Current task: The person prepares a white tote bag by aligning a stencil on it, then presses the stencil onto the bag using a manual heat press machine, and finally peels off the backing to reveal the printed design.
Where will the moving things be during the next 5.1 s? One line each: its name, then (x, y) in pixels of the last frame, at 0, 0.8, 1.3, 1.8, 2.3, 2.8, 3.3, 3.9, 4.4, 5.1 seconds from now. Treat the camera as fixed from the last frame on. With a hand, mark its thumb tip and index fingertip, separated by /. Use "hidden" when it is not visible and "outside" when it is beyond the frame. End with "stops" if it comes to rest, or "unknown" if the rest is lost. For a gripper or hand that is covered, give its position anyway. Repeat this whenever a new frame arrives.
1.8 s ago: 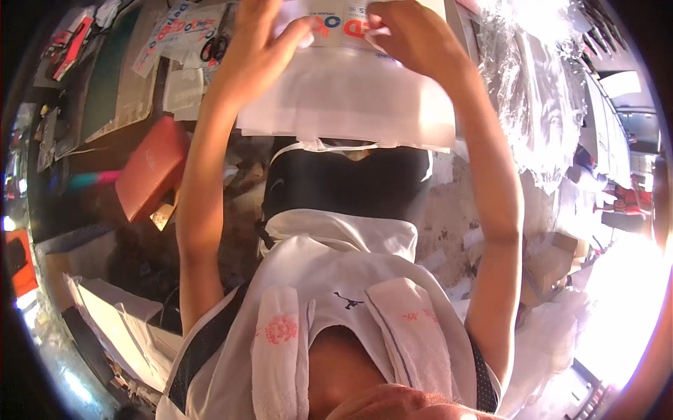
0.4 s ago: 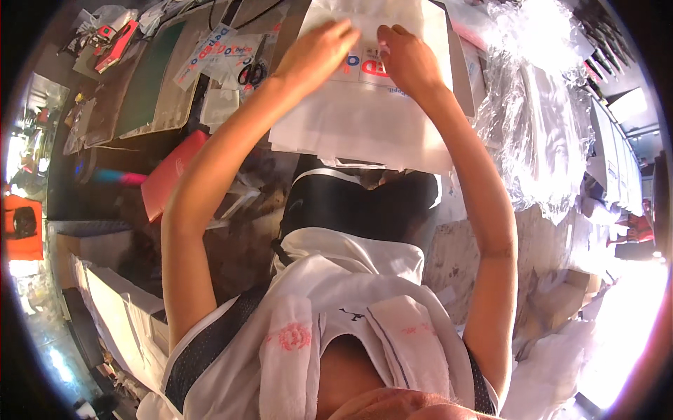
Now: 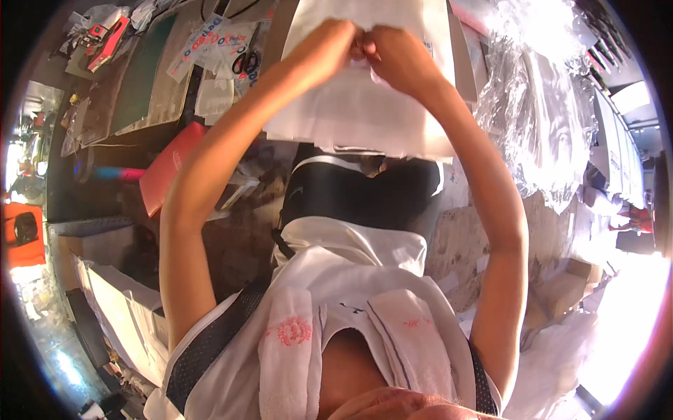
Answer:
translucent transfer backing film: (365, 52) (365, 52) (365, 52) (365, 52) (365, 52) (365, 52) (360, 52) (361, 52) (403, 57) (447, 76)
folded white paper piece: hidden hidden hidden (351, 51) (294, 48) (287, 22) (310, 27) (309, 24) (305, 26) (302, 26)
small pinkish-white paper scrap: (376, 76) hidden hidden hidden (445, 71) hidden hidden hidden hidden hidden
left hand: (364, 53)/(363, 47) (353, 27)/(351, 29) (325, 20)/(317, 18) (346, 40)/(342, 37) (277, 31)/(273, 28) (285, 11)/(283, 9) (299, 22)/(301, 16) (299, 21)/(300, 16) (298, 21)/(297, 17) (294, 22)/(295, 18)
right hand: (375, 48)/(376, 46) (391, 29)/(395, 29) (390, 36)/(398, 32) (409, 49)/(411, 44) (439, 50)/(441, 48) (331, 18)/(322, 14) (335, 30)/(330, 25) (385, 45)/(381, 40) (442, 59)/(440, 53) (496, 82)/(495, 76)

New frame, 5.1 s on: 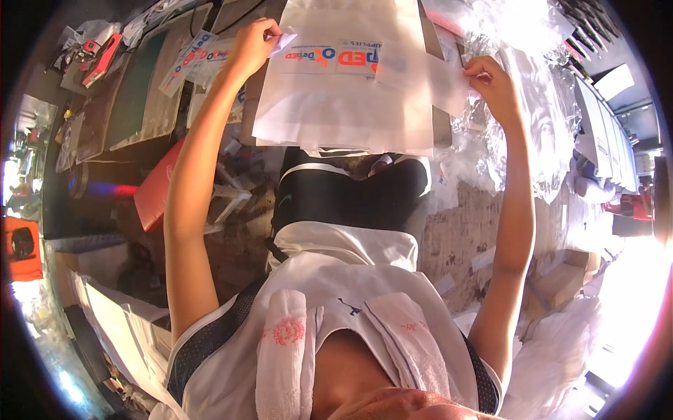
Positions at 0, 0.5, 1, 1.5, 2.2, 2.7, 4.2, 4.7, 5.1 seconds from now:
translucent transfer backing film: (423, 78) (442, 84) (455, 90) (469, 99) (453, 208) hidden hidden hidden hidden
folded white paper piece: (284, 41) (281, 42) (280, 42) (281, 41) (292, 34) (376, 68) (386, 32) (314, 160) (346, 205)
small pinkish-white paper scrap: hidden hidden hidden hidden (495, 204) (483, 185) (400, 187) (430, 203) (365, 225)
left hand: (277, 37)/(277, 33) (275, 36)/(276, 34) (275, 37)/(275, 34) (274, 37)/(275, 34) (284, 30)/(284, 27) (371, 60)/(373, 55) (397, 14)/(395, 11) (308, 122)/(319, 119) (351, 194)/(366, 192)
right hand: (469, 79)/(468, 73) (486, 91)/(486, 85) (500, 98)/(499, 92) (517, 111)/(516, 105) (499, 197)/(500, 188) (489, 177)/(492, 168) (404, 184)/(402, 177) (439, 202)/(440, 191) (385, 197)/(382, 180)

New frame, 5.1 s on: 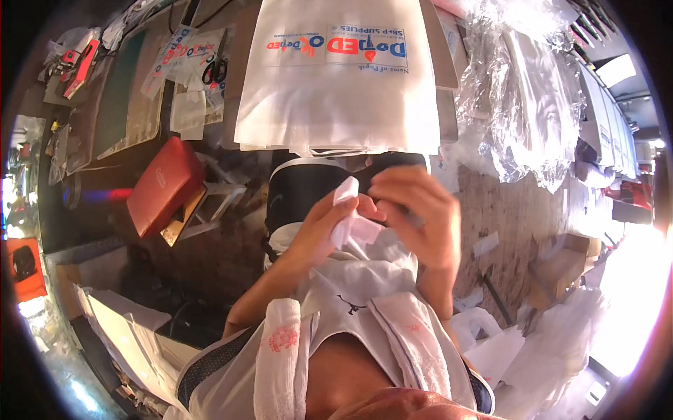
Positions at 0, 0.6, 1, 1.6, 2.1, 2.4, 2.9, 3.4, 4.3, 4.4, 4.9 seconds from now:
white printed tote bag: (339, 61) (323, 118) (317, 124) (361, 135) (414, 211) (577, 267) (460, 398) (442, 390) (457, 386) stops
folded white paper piece: (344, 208) (280, 237) hidden hidden hidden (443, 197) hidden hidden (561, 231) (570, 225) (596, 248)
left hand: (348, 196)/(364, 192) (285, 201)/(291, 197) (234, 179)/(235, 175) (316, 212)/(320, 182) (338, 200)/(351, 177) (487, 176)/(489, 160) (471, 348)/(473, 330) (465, 342)/(465, 330) (558, 220)/(552, 230) (565, 221)/(564, 233) (596, 244)/(589, 254)
right hand: (386, 202)/(382, 184) (373, 250)/(364, 224) (442, 84)/(456, 79) (483, 179)/(476, 164) (527, 223)/(522, 197) (596, 357)/(613, 340) outside/(455, 419) outside (572, 233)/(579, 228) (576, 232)/(584, 225) (601, 259)/(603, 260)

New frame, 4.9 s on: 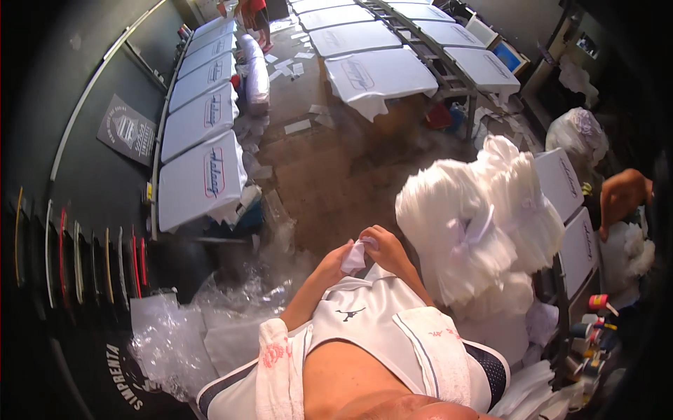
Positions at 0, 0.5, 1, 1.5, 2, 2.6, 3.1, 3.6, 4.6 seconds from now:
folded white paper piece: (354, 256) (333, 163) (393, 110) (444, 98) (494, 85) (551, 116) hidden hidden (622, 165)
left hand: (348, 242)/(362, 246) (337, 151)/(341, 160) (396, 108)/(399, 110) (451, 95)/(450, 100) (500, 84)/(496, 88) (555, 116)/(550, 116) (573, 124)/(572, 126) (595, 149)/(593, 151) (622, 167)/(620, 168)
right hand: (365, 248)/(364, 240) (353, 153)/(353, 148) (443, 142)/(444, 143) (496, 113)/(495, 115) (539, 114)/(538, 117) (566, 128)/(565, 130) (579, 123)/(578, 125) (599, 151)/(599, 152) (626, 165)/(625, 166)

